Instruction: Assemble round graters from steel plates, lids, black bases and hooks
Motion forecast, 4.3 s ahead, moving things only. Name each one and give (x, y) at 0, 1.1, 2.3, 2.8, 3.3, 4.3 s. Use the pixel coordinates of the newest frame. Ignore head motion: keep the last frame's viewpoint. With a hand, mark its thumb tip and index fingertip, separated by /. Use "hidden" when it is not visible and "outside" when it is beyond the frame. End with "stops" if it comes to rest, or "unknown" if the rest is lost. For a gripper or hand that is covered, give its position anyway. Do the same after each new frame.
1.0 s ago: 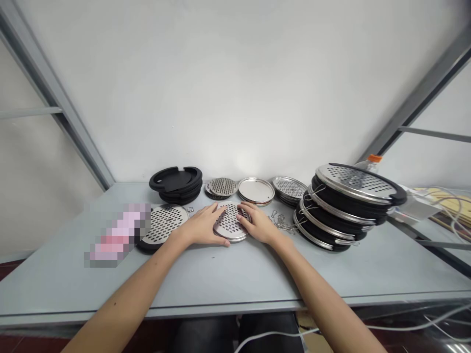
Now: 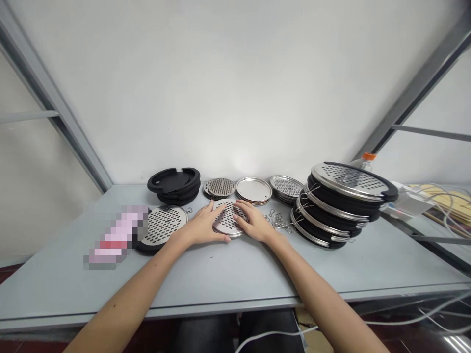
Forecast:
round steel plate with perforated lid: (230, 219) (231, 217) (230, 205) (222, 193) (229, 198) (230, 194)
left hand: (230, 242)/(225, 204) (237, 238)/(227, 207) (228, 214)/(230, 206) (210, 190)/(214, 196) (218, 200)/(210, 179) (218, 201)/(212, 184)
right hand: (234, 216)/(233, 205) (238, 209)/(232, 205) (241, 210)/(240, 200) (237, 213)/(231, 209) (244, 208)/(240, 200) (242, 207)/(239, 200)

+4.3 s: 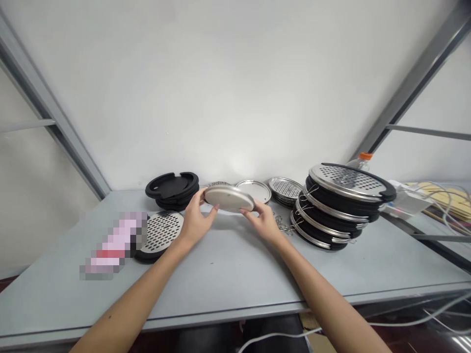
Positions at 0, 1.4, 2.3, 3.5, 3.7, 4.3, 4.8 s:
round steel plate with perforated lid: (229, 198) (223, 208) (229, 207) (233, 211) (233, 213) (232, 217) (231, 220)
left hand: (217, 205)/(210, 188) (216, 202)/(216, 196) (216, 200)/(218, 198) (223, 216)/(228, 202) (224, 218)/(230, 209) (229, 230)/(232, 220) (226, 240)/(232, 227)
right hand: (241, 211)/(238, 204) (240, 214)/(238, 205) (244, 208)/(237, 202) (243, 216)/(235, 207) (243, 218)/(236, 208) (237, 232)/(232, 213) (237, 243)/(231, 217)

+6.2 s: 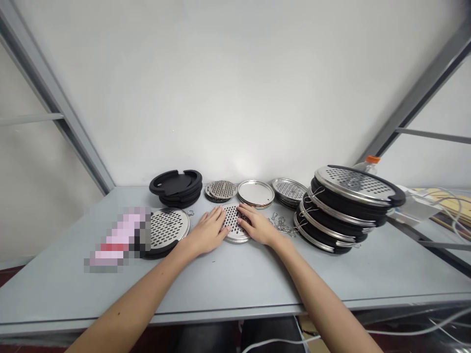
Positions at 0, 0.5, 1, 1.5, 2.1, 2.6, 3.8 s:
round black plastic base: (174, 182) (174, 182) (174, 183) (174, 183) (157, 164) (201, 183) (223, 227)
left hand: (230, 227)/(229, 212) (177, 187)/(181, 183) unknown
right hand: (238, 220)/(236, 208) (241, 220)/(239, 207) (240, 220)/(239, 207) (240, 220)/(239, 207) (232, 238)/(231, 211) (233, 240)/(227, 222) (239, 236)/(233, 220)

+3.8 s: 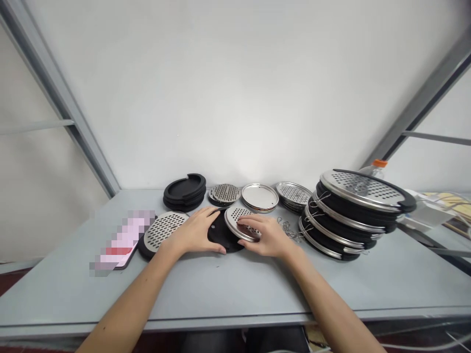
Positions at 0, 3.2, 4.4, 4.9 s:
round steel plate with perforated lid: (244, 222) (242, 227) (237, 229) (231, 229)
left hand: (225, 254)/(225, 213) (218, 222)/(220, 203) (222, 252)/(224, 215) (222, 253)/(225, 209)
right hand: (242, 240)/(237, 224) (249, 219)/(246, 218) (247, 224)/(244, 219) (241, 233)/(238, 214)

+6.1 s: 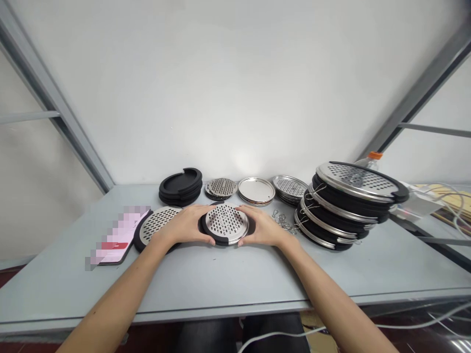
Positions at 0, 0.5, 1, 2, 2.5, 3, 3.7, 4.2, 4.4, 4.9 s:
round steel plate with perforated lid: (227, 223) (227, 221) (228, 221) (227, 221) (227, 220) (226, 220) (228, 210) (232, 204) (234, 202) (230, 198)
round black plastic base: (222, 226) (224, 224) (224, 223) (223, 224) (224, 223) (223, 223) (224, 217) (230, 211) (233, 210) (229, 212)
left hand: (215, 245)/(221, 207) (215, 242)/(219, 206) (216, 241)/(218, 210) (219, 244)/(217, 208) (219, 244)/(217, 209) (220, 247)/(218, 210) (219, 228)/(221, 207) (218, 217)/(220, 199) (220, 219)/(221, 198) (215, 210)/(215, 198)
right hand: (240, 248)/(234, 208) (243, 242)/(239, 202) (241, 240)/(239, 203) (235, 241)/(231, 210) (234, 241)/(231, 210) (233, 241)/(231, 210) (239, 230)/(238, 200) (241, 216)/(245, 201) (242, 216)/(247, 201) (246, 209)/(246, 198)

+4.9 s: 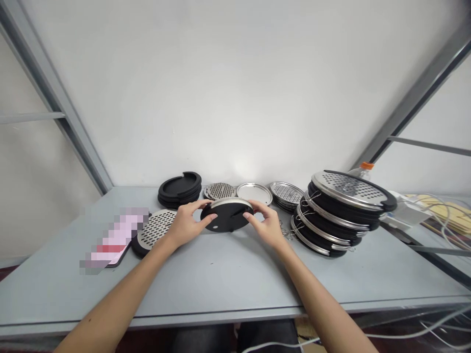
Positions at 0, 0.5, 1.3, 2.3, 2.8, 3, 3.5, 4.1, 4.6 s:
round black plastic base: (227, 217) (234, 234) (230, 238) (229, 230) stops
small wire hook: hidden hidden hidden hidden hidden hidden (252, 220) (252, 208) (250, 210)
left hand: (214, 214)/(214, 203) (224, 238)/(224, 205) (221, 271)/(227, 218) (230, 256)/(221, 215) unknown
right hand: (244, 214)/(244, 204) (243, 211)/(239, 212) (236, 222)/(233, 216) (239, 217)/(240, 217) (238, 218)/(240, 217) (244, 214)/(241, 208) (252, 223)/(250, 219) (250, 208)/(248, 205) (250, 205)/(246, 203)

